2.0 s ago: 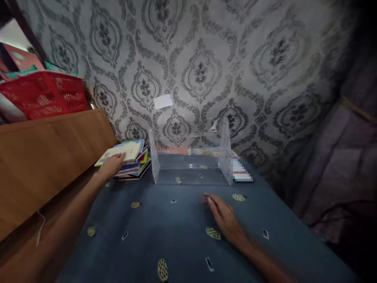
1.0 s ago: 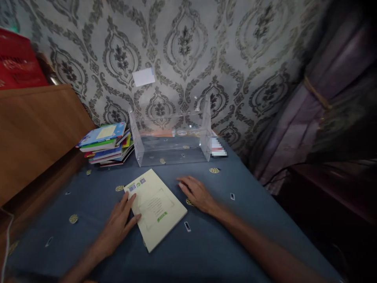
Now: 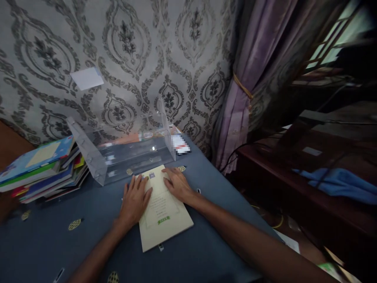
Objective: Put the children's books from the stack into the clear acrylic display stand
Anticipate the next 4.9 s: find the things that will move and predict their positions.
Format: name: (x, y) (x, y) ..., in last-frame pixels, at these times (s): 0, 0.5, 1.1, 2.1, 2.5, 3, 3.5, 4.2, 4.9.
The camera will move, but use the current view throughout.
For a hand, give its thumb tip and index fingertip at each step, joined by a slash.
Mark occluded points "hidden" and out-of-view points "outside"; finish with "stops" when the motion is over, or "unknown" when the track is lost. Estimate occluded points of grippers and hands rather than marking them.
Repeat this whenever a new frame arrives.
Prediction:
left hand: (149, 190)/(147, 179) (146, 193)/(148, 180) (145, 190)/(146, 179) (140, 189)/(141, 184) (139, 188)/(139, 184) (139, 189)/(140, 184) (143, 187)/(145, 177) (157, 183)/(166, 174) (161, 198)/(176, 191)
right hand: (165, 178)/(161, 172) (166, 181)/(160, 174) (165, 182)/(160, 176) (158, 186)/(153, 181) (142, 189)/(132, 181) (158, 182)/(154, 172) (164, 168)/(158, 163) (164, 167)/(159, 161) (163, 170)/(157, 163)

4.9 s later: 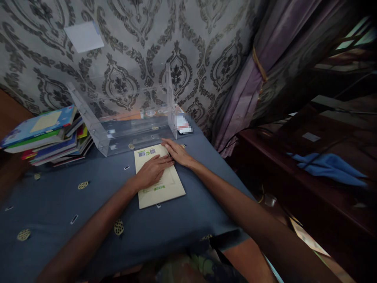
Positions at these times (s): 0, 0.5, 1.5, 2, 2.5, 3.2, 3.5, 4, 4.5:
left hand: (162, 169)/(176, 164) (168, 190)/(186, 189) (141, 158)/(146, 151) (137, 158)/(145, 151) (139, 158)/(145, 152) (139, 159)/(146, 152) (139, 159)/(146, 152) (140, 158)/(147, 152) (153, 154)/(160, 148)
right hand: (165, 145)/(160, 139) (165, 146)/(159, 140) (162, 155)/(157, 147) (139, 177)/(133, 169) (136, 221)/(127, 209) (162, 224)/(151, 198) (170, 210)/(161, 186) (158, 168)/(156, 155) (158, 162)/(157, 149)

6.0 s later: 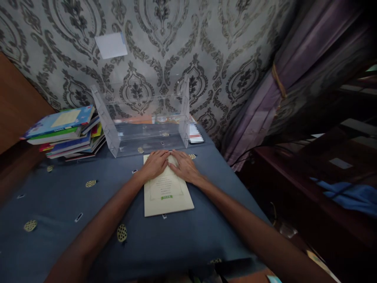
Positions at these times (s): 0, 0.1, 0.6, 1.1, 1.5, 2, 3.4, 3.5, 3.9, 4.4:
left hand: (167, 160)/(172, 154) (167, 160)/(172, 154) (167, 160)/(174, 153) (166, 162)/(177, 154) (167, 161)/(177, 155) (170, 162)/(178, 155) (172, 170)/(175, 163) (169, 168)/(171, 161) (167, 166)/(169, 159) (166, 166)/(169, 159)
right hand: (169, 163)/(168, 154) (170, 163)/(169, 153) (176, 161)/(171, 153) (180, 159)/(174, 152) (180, 161)/(174, 152) (180, 159)/(175, 154) (180, 159)/(176, 155) (180, 159)/(176, 155) (170, 167)/(165, 157) (169, 166)/(168, 152)

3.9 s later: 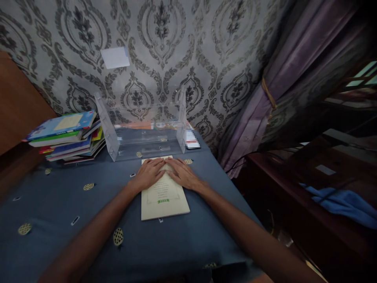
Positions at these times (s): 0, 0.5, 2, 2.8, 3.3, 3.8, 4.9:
cream and green children's book: (161, 186) (161, 186) (161, 186) (161, 186) (161, 186) (146, 192) (140, 191)
left hand: (164, 171)/(167, 163) (163, 170)/(166, 164) (163, 171)/(165, 162) (172, 169)/(177, 163) (169, 166)/(168, 159) (164, 174)/(165, 167) (164, 171)/(160, 173)
right hand: (167, 171)/(163, 161) (166, 170)/(166, 157) (174, 172)/(171, 176) (174, 171)/(174, 176) (174, 171)/(174, 177) (162, 189)/(162, 193) (178, 165)/(173, 160)

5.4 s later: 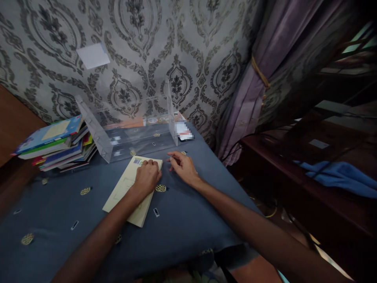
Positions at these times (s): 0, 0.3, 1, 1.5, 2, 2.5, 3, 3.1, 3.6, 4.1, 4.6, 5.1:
cream and green children's book: (134, 189) (135, 189) (135, 190) (140, 187) (145, 180) (144, 177) stops
left hand: (158, 170)/(155, 168) (156, 167)/(154, 170) (158, 171)/(155, 171) (141, 175)/(137, 170) (144, 168)/(141, 166) (159, 196)/(163, 188) (159, 204)/(162, 194) (159, 204)/(162, 195) (158, 202)/(163, 195) (159, 203)/(164, 195) (143, 209)/(150, 198) (132, 212)/(140, 201)
right hand: (171, 159)/(165, 155) (171, 160)/(165, 155) (164, 168)/(157, 160) (158, 168)/(152, 161) (158, 162)/(153, 155) (157, 162)/(153, 156) (161, 176)/(154, 171) (163, 181)/(155, 175) (165, 184)/(157, 179) (168, 204)/(158, 197) (169, 209)/(158, 200) (134, 196)/(130, 184)

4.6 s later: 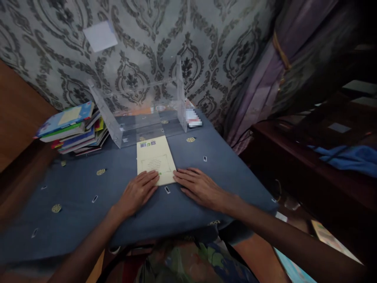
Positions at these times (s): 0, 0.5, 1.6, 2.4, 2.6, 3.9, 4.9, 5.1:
cream and green children's book: (155, 160) (155, 160) (156, 178) (158, 184) (156, 189) (160, 166) (147, 170) (147, 170)
left hand: (156, 187)/(162, 178) (146, 189)/(153, 181) (152, 234)/(156, 214) (148, 211)/(159, 200) (152, 212)/(153, 200) (145, 152)/(149, 149) (170, 160)/(167, 153) (168, 159)/(166, 157)
right hand: (180, 188)/(169, 180) (147, 177)/(142, 167) (178, 220)/(169, 192) (185, 207)/(173, 192) (184, 198)/(174, 183) (171, 166)/(167, 159) (176, 137)/(170, 137) (179, 135)/(173, 133)

